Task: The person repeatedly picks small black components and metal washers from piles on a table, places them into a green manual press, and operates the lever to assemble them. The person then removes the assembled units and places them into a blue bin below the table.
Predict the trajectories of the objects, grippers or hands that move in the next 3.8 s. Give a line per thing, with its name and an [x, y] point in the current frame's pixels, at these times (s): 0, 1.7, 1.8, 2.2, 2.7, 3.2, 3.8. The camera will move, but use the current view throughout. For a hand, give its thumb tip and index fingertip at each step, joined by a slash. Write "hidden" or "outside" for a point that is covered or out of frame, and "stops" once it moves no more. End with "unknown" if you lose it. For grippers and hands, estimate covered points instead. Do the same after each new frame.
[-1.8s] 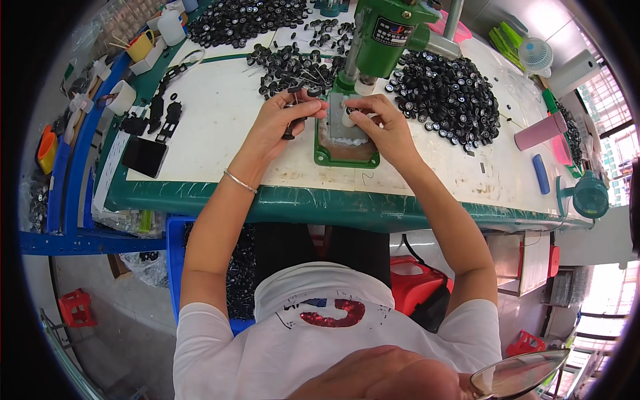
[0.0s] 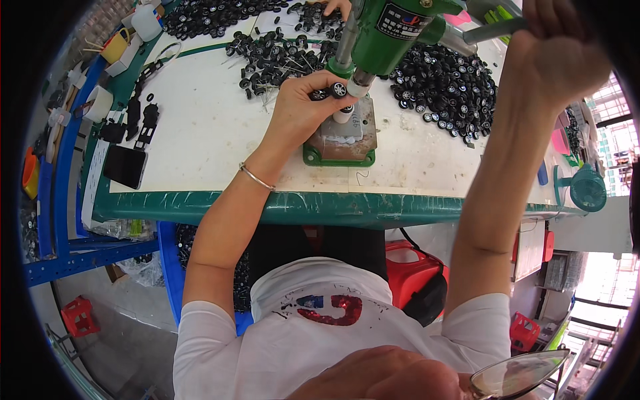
metal press lever: [495, 30] [473, 4] stops
black wheel with metal axle: [318, 95] [263, 131] [263, 131] [263, 131] [263, 131] hidden hidden
bunch of black wheels with axles: [278, 62] [278, 62] [278, 62] [277, 63] [279, 102] [271, 114] [269, 100]
left hand: [354, 102]/[353, 92] [245, 134]/[239, 105] [257, 113]/[249, 83] [284, 62]/[274, 56] [276, 101]/[269, 97] [255, 156]/[246, 138] [263, 161]/[262, 150]

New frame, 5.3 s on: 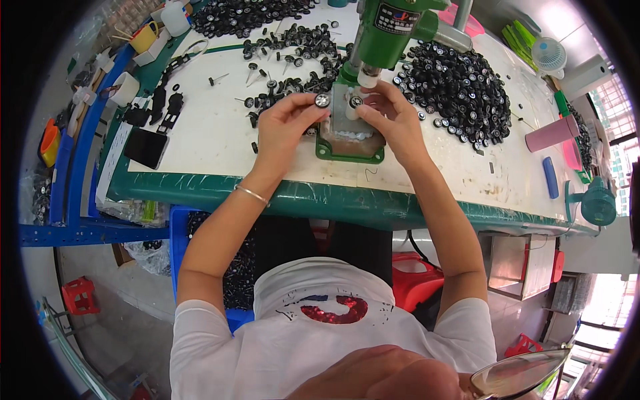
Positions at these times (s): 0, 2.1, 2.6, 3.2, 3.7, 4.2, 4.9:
black wheel with metal axle: [322, 100] [354, 87] [363, 104] [350, 155] hidden hidden hidden
black wheel with metal axle: hidden hidden hidden hidden hidden [290, 130] [342, 91]
small black wheel: hidden hidden hidden hidden hidden [407, 105] [357, 103]
left hand: [323, 115]/[324, 104] [358, 94]/[358, 80] [351, 110]/[363, 100] [368, 157]/[371, 153] [339, 151]/[351, 146] [286, 137]/[283, 128] [341, 101]/[339, 92]

